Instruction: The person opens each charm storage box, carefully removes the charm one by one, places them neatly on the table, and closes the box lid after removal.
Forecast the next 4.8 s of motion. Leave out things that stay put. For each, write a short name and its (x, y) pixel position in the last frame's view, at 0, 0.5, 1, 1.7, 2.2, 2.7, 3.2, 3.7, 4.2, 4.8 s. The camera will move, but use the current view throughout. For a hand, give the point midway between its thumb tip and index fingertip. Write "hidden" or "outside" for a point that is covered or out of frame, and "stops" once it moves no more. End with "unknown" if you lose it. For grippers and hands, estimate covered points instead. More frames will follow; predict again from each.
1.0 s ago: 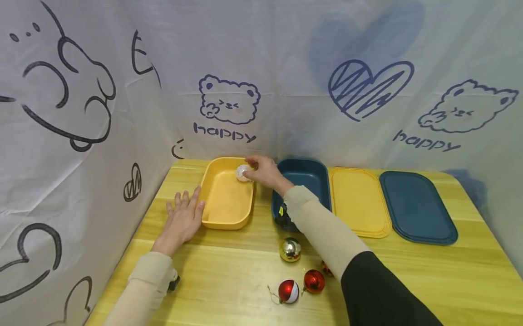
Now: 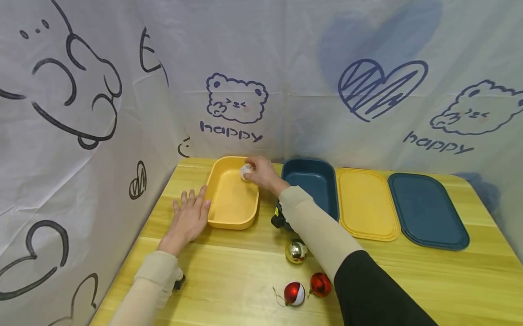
white speckled ball ornament: (246, 171) (243, 174) (240, 176) (239, 177) (240, 174) (240, 170) (245, 172) (250, 180) (258, 190) (285, 208)
right hand: (244, 168) (242, 168) (240, 172) (240, 175) (240, 173) (242, 169) (247, 171) (251, 180) (260, 189) (285, 207)

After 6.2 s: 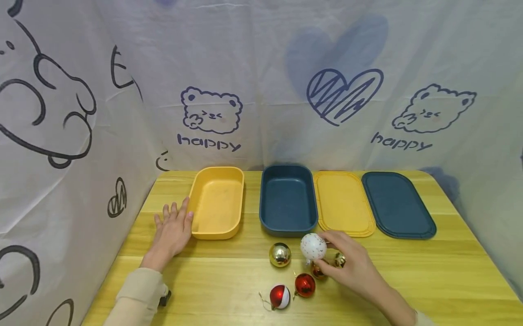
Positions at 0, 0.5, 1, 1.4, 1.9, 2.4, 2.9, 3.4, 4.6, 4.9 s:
white speckled ball ornament: (313, 246) (327, 261) (336, 274) (339, 287) (343, 289) (344, 291) stops
right hand: (312, 245) (325, 258) (333, 271) (335, 282) (338, 285) (340, 286) (340, 287) (340, 287) (350, 285) (357, 277)

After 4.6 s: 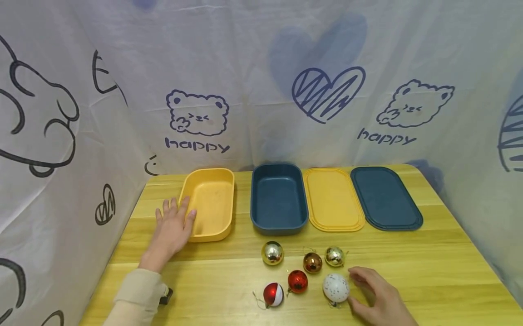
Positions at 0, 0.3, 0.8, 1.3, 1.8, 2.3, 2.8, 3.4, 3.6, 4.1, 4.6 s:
left hand: (194, 201) (214, 197) (238, 195) (247, 193) (251, 195) stops
right hand: (341, 279) (348, 271) (363, 242) (390, 212) (402, 203) (408, 203) (410, 205) (410, 206) (410, 207) (414, 203) (414, 196)

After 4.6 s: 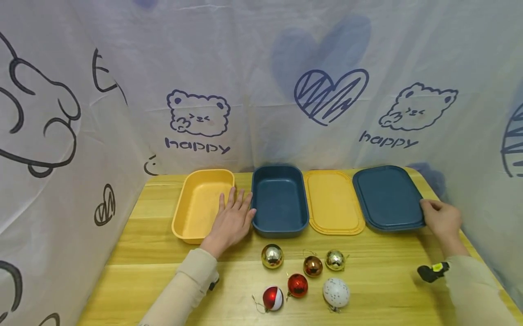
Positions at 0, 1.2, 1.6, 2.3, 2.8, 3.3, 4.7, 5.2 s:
dark blue box lid: (389, 198) (382, 184) (364, 183) (337, 184) (327, 186) (319, 188) (303, 174) (298, 177)
right hand: (415, 199) (402, 173) (378, 171) (349, 173) (335, 174) (323, 174) (303, 179) (294, 182)

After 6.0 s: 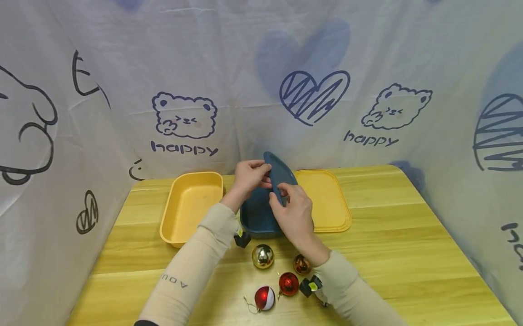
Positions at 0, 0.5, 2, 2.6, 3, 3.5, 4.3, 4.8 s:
dark blue box lid: (280, 181) (281, 183) (281, 196) (280, 196) (279, 199) (276, 199) (271, 199) (269, 199)
left hand: (266, 162) (264, 164) (257, 171) (254, 173) (252, 177) (249, 183) (245, 184) (242, 184)
right hand: (271, 190) (273, 189) (303, 198) (301, 202) (301, 202) (298, 201) (294, 199) (292, 199)

